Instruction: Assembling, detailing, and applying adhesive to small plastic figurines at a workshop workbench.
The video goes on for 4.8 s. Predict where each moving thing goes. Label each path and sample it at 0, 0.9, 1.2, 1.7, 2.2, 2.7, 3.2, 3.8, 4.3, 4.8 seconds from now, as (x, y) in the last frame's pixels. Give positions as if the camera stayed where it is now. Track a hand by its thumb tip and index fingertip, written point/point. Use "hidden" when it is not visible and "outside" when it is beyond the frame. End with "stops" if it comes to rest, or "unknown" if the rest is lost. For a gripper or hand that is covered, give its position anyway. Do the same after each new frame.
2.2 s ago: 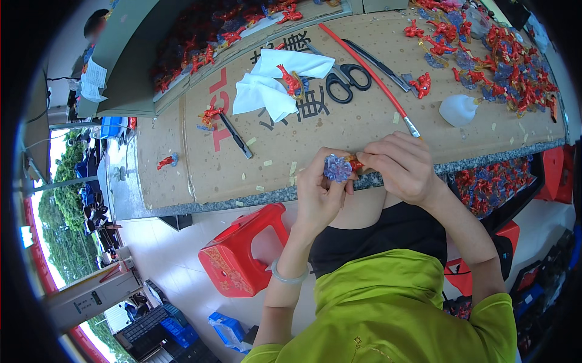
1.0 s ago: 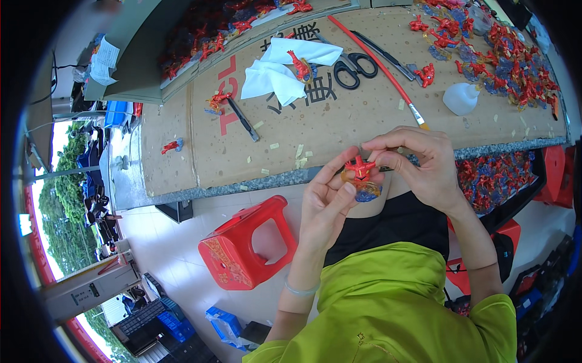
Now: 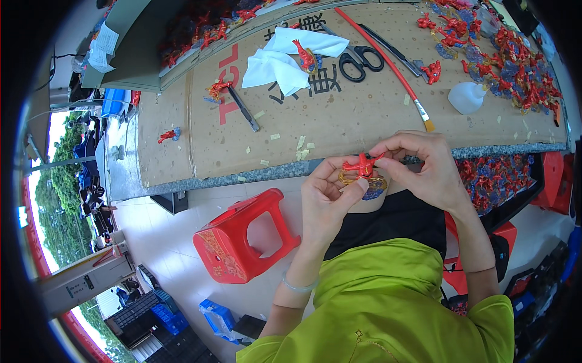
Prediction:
red figurine with amber and blue base: (365, 174) (361, 176) (365, 179) (360, 173) (359, 170) (357, 172) (357, 172) (358, 174) (359, 166) (369, 135)
white plastic glue bottle: (467, 97) (467, 97) (467, 97) (467, 97) (453, 130) (426, 174) (423, 177) (418, 187) (422, 175) (470, 104)
left hand: (364, 181)/(359, 160) (361, 184)/(352, 169) (365, 179)/(360, 157) (359, 173)/(354, 143) (351, 169)/(348, 144) (350, 171)/(348, 156) (354, 173)/(345, 168) (354, 174)/(345, 174) (349, 165)/(344, 164) (358, 129)/(356, 130)
right hand: (384, 163)/(378, 150) (385, 163)/(373, 157) (385, 160)/(364, 153) (469, 104)/(500, 85) (447, 143)/(448, 114) (415, 186)/(424, 160) (412, 189)/(420, 161) (405, 197)/(416, 168) (413, 187)/(423, 152) (460, 112)/(470, 86)

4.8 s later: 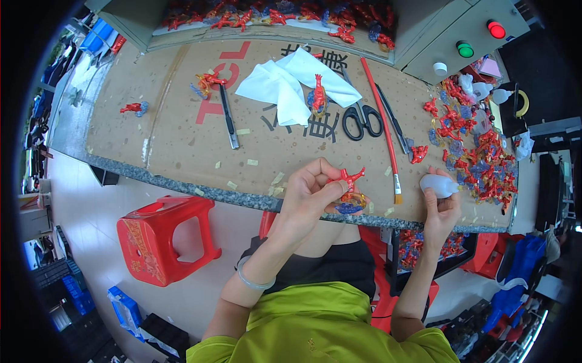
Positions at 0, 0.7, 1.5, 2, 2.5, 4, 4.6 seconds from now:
red figurine with amber and blue base: (350, 191) (358, 204) (345, 206) (343, 203) stops
left hand: (342, 183)/(339, 183) (356, 195)/(352, 192) (343, 199)/(340, 196) (343, 197)/(340, 196) (343, 192)/(341, 190) stops
right hand: (428, 190)/(444, 171) (374, 198)/(372, 189) (358, 200)/(357, 193) (358, 199)/(357, 193) (357, 194)/(356, 189) stops

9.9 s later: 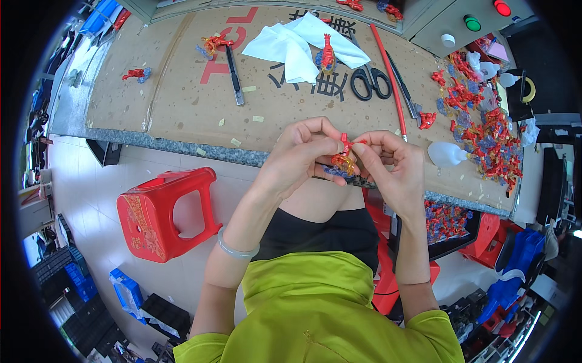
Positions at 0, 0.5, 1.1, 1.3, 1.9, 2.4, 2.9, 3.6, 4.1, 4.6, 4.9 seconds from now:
red figurine with amber and blue base: (343, 158) (333, 157) (322, 195) (319, 205) (329, 209) (335, 195) (331, 192) (332, 198) (339, 202) (335, 194) (339, 193)
left hand: (337, 142)/(340, 142) (327, 142)/(333, 143) (313, 177)/(329, 176) (309, 188)/(319, 187) (323, 201)/(323, 194) (327, 204)/(336, 170) (326, 199)/(335, 168) (333, 206)/(322, 168) (337, 208)/(328, 176) (324, 195)/(331, 168) (331, 194)/(335, 169)
right hand: (359, 147)/(356, 145) (355, 145)/(353, 144) (342, 177)/(343, 183) (339, 194)/(342, 198) (350, 197)/(346, 192) (359, 190)/(354, 179) (383, 163)/(383, 150) (339, 180)/(341, 187) (344, 178)/(346, 191) (449, 171)/(469, 168) (433, 152)/(455, 143)

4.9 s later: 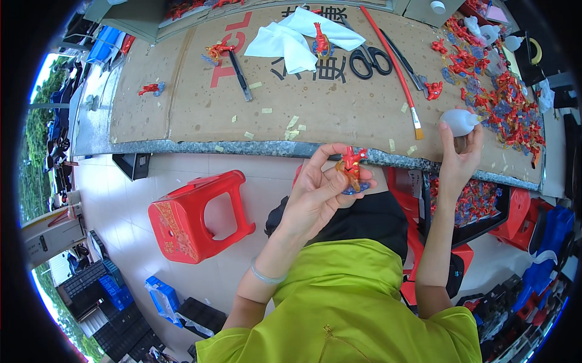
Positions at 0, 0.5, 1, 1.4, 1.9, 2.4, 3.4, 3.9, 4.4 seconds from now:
red figurine with amber and blue base: (352, 171) (350, 161) (347, 161) (346, 161) (345, 162) (344, 162) (369, 178) (360, 180) (359, 179)
white plastic glue bottle: (459, 123) (419, 183) (416, 188) (411, 190) (409, 196) (418, 191) (461, 125) stops
left hand: (343, 172)/(346, 148) (347, 167)/(339, 143) (346, 169)/(337, 143) (343, 170)/(333, 144) (343, 171)/(334, 145) (340, 169)/(333, 144) (364, 185)/(358, 149) (361, 187)/(351, 157) (357, 186)/(348, 159)
right hand: (447, 123)/(468, 112) (410, 192)/(420, 164) (398, 198)/(412, 177) (394, 200)/(408, 178) (388, 204)/(408, 180) (399, 202)/(413, 172) (452, 167)/(455, 154) (375, 175)/(382, 176) (373, 174)/(384, 178)

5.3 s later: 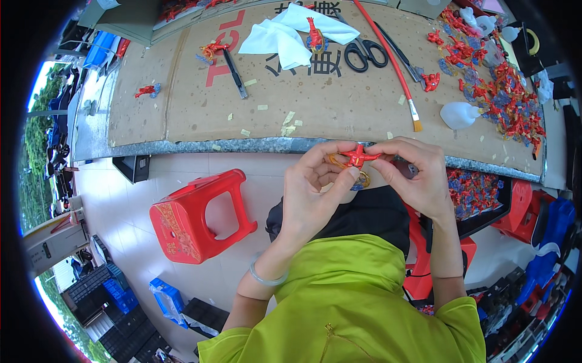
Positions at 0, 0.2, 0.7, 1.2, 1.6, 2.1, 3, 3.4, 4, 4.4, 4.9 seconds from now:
red figurine with amber and blue base: (358, 163) (361, 164) (361, 166) (357, 166) (358, 182) (354, 175) (359, 182) (359, 191) (357, 193) (363, 203) (380, 288)
left hand: (356, 172)/(351, 145) (358, 173)/(353, 147) (359, 176)/(357, 153) (355, 176)/(352, 155) (358, 182)/(356, 159) (354, 174)/(355, 145) (353, 180)/(358, 166) (355, 188)/(349, 180) (354, 193)/(350, 181) (357, 204)/(355, 194) (359, 285)/(361, 298)
right hand: (378, 163)/(377, 151) (380, 163)/(380, 152) (380, 165)/(379, 155) (377, 164)/(375, 154) (374, 166)/(365, 150) (381, 160)/(381, 133) (373, 164)/(367, 149) (372, 172)/(366, 169) (384, 179)/(381, 179) (389, 189)/(386, 192) (378, 296)/(401, 295)

